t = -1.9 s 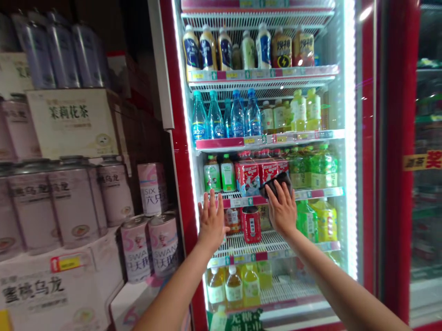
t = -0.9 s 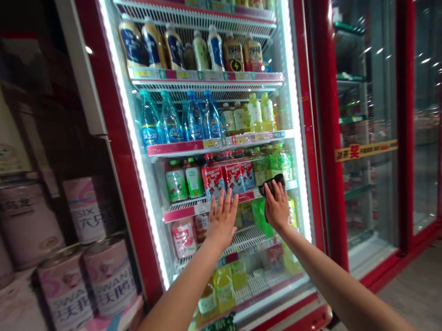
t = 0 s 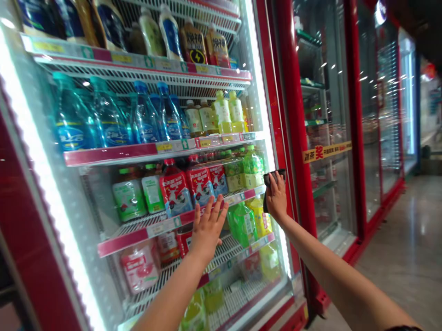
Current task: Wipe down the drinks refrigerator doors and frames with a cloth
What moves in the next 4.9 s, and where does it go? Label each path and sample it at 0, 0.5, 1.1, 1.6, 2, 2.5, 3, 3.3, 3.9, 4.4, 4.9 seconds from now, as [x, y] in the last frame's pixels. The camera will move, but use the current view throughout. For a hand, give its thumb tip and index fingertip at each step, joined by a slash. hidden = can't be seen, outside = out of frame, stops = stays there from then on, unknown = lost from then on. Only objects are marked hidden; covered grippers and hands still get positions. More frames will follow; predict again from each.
dark cleaning cloth: [274, 184] [285, 191] [292, 221] [270, 222] [259, 213] [242, 218] [218, 231] [231, 231] [197, 234] [177, 245] [114, 257]
left hand: [219, 241]/[228, 204] [219, 238]/[230, 203] [221, 235]/[231, 203] [219, 238]/[231, 203] [219, 238]/[229, 204] [215, 254]/[221, 221] [168, 295]/[174, 256] [165, 294]/[174, 257] [125, 329]/[125, 285] outside/[99, 300] outside
right hand: [267, 188]/[267, 173] [280, 194]/[281, 179] [288, 220]/[289, 204] [271, 229]/[265, 217] [260, 226]/[254, 214] [242, 232]/[236, 219] [217, 249]/[207, 236] [226, 250]/[215, 238] [193, 259]/[179, 245] [177, 269]/[157, 258] [115, 283]/[76, 287]

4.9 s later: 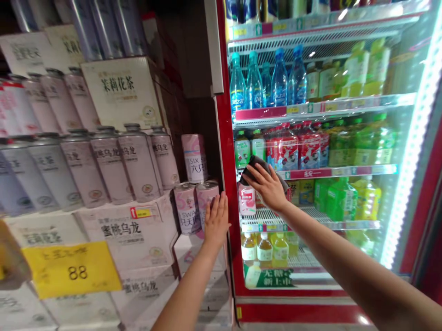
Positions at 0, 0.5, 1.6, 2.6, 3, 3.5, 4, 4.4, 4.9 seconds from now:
dark cleaning cloth: [256, 172] [240, 170] [256, 233] [281, 230] [309, 215] [337, 216] [356, 215] [398, 216] [407, 230]
left hand: [229, 221]/[228, 196] [226, 222]/[224, 201] [234, 240]/[230, 212] [257, 232]/[257, 205] [275, 231]/[279, 207] [298, 229]/[307, 205] [318, 225]/[331, 204] [339, 228]/[358, 206] [340, 224]/[368, 204]
right hand: [255, 188]/[242, 180] [236, 188]/[222, 185] [250, 242]/[239, 239] [283, 240]/[270, 235] [305, 227]/[298, 214] [332, 225]/[330, 211] [351, 223]/[350, 208] [386, 218]/[397, 201] [403, 224]/[425, 212]

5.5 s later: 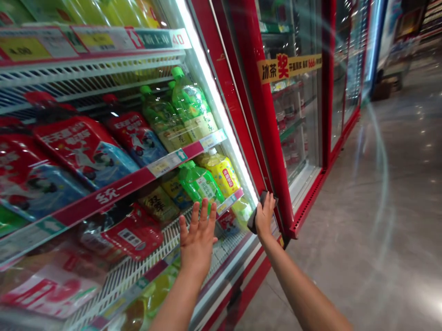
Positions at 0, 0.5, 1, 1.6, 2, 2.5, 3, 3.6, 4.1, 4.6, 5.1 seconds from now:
dark cleaning cloth: [260, 211] [259, 211] [252, 212] [203, 252] [183, 278] [135, 323] outside outside outside outside outside
left hand: [212, 235]/[216, 207] [211, 235]/[216, 207] [214, 236]/[217, 213] outside outside outside outside outside outside outside outside
right hand: [259, 204]/[267, 190] [257, 207]/[264, 193] [250, 219]/[255, 204] [207, 268]/[196, 256] [181, 299]/[173, 284] outside outside outside outside outside outside

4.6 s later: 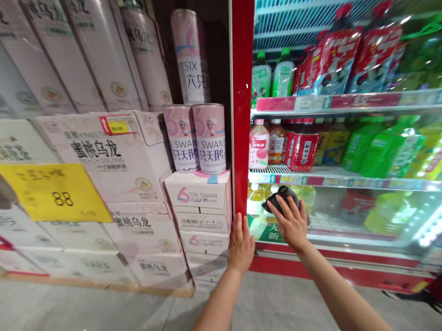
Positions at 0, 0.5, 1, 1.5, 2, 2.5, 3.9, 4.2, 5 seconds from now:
dark cleaning cloth: [284, 201] [301, 196] [331, 201] [369, 207] [400, 217] [420, 214] [409, 249] [420, 230] [374, 237]
left hand: [249, 235]/[246, 218] [258, 214]/[254, 197] [277, 218]/[279, 197] [297, 221]/[305, 199] [315, 224]/[331, 203] [334, 229]/[355, 209] [336, 227]/[357, 209] [337, 228]/[356, 210] [309, 228]/[328, 211]
right hand: [276, 216]/[266, 205] [291, 211]/[285, 198] [319, 213]/[318, 199] [353, 215]/[364, 199] [390, 214]/[410, 198] [417, 212]/outside [420, 243]/[440, 241] [408, 227]/[430, 219] [368, 247]/[364, 227]

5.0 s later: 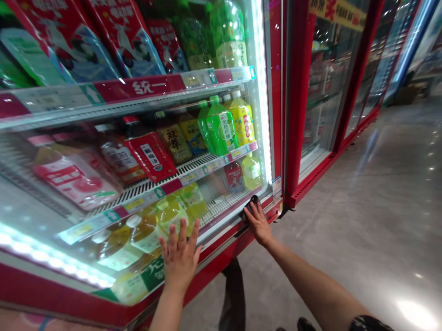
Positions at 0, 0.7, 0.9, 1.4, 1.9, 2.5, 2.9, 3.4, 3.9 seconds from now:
dark cleaning cloth: [251, 208] [239, 221] [231, 189] [224, 209] [209, 250] [176, 259] [120, 265] [67, 290] [149, 322]
left hand: [199, 246]/[197, 225] [176, 263]/[165, 243] [170, 268]/[155, 246] [153, 276]/[132, 255] [142, 284]/[103, 271] [130, 299]/[102, 285] outside/[107, 304] outside outside
right hand: [252, 218]/[243, 205] [242, 226]/[228, 226] [229, 208]/[218, 197] [227, 220]/[211, 217] [209, 264]/[192, 274] [176, 275]/[150, 285] [123, 287]/[78, 298] [64, 317]/outside outside

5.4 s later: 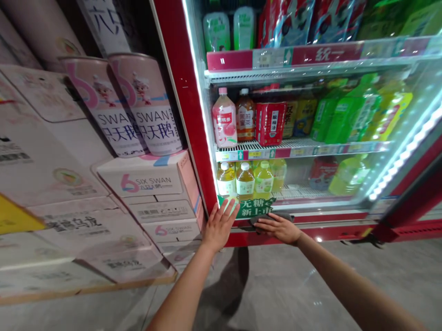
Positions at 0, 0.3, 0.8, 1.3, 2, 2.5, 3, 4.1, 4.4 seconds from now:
dark cleaning cloth: [269, 221] [272, 187] [289, 183] [305, 186] [353, 174] [382, 186] [372, 182] [267, 191] [248, 208]
left hand: [226, 220]/[239, 206] [235, 214]/[248, 200] [252, 211]/[265, 197] [264, 209]/[280, 195] [283, 204]/[301, 189] [286, 204]/[305, 190] [281, 203]/[296, 188] [229, 208]/[235, 192] [221, 221]/[227, 205]
right hand: [265, 230]/[254, 229] [274, 204]/[263, 198] [289, 199]/[279, 192] [309, 199]/[298, 191] [348, 176]/[367, 164] [368, 169]/[376, 160] [374, 177]/[402, 167] [261, 203]/[249, 195] [241, 220]/[228, 216]

